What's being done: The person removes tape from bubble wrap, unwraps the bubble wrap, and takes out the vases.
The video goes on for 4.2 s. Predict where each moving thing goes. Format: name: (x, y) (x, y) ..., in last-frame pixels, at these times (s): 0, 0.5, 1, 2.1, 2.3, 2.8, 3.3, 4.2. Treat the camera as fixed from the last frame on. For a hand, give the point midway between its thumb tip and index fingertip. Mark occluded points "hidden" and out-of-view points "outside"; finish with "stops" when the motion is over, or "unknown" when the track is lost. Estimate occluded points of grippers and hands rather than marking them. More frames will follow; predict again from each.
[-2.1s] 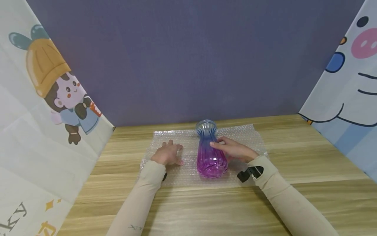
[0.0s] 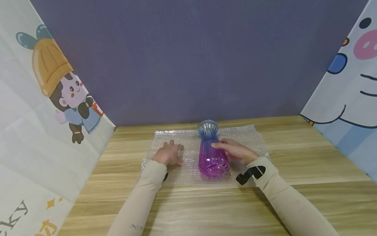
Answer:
blue and purple glass vase: (212, 151) (212, 149) (213, 145) (219, 132) (218, 131) (215, 138) (217, 136) (222, 134)
right hand: (215, 147) (216, 145) (218, 142) (224, 128) (224, 128) (221, 138) (221, 137) (226, 135)

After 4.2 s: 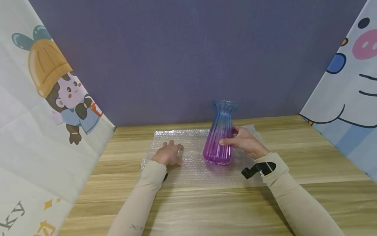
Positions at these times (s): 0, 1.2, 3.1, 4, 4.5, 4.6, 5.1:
blue and purple glass vase: (221, 134) (226, 128) (239, 119) (242, 117) (245, 115) (246, 115) (250, 113)
right hand: (225, 136) (230, 131) (243, 123) (246, 122) (249, 121) (249, 121) (253, 119)

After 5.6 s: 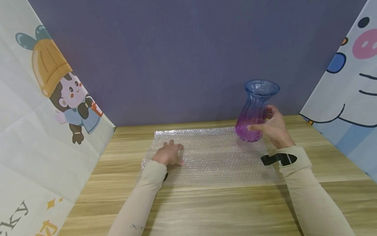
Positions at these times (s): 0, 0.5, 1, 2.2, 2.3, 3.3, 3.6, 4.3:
blue and purple glass vase: (255, 111) (258, 111) (263, 110) (271, 109) (271, 109) (274, 110) (275, 111) (278, 112)
right hand: (257, 117) (261, 117) (265, 116) (272, 115) (273, 115) (276, 115) (278, 116) (281, 118)

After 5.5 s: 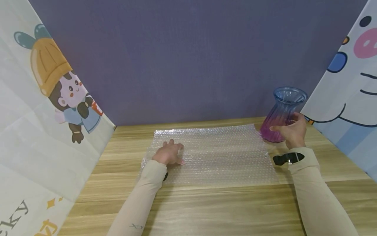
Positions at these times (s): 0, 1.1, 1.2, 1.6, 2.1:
right hand: (285, 121) (286, 122) (286, 121) (304, 111) (290, 103)

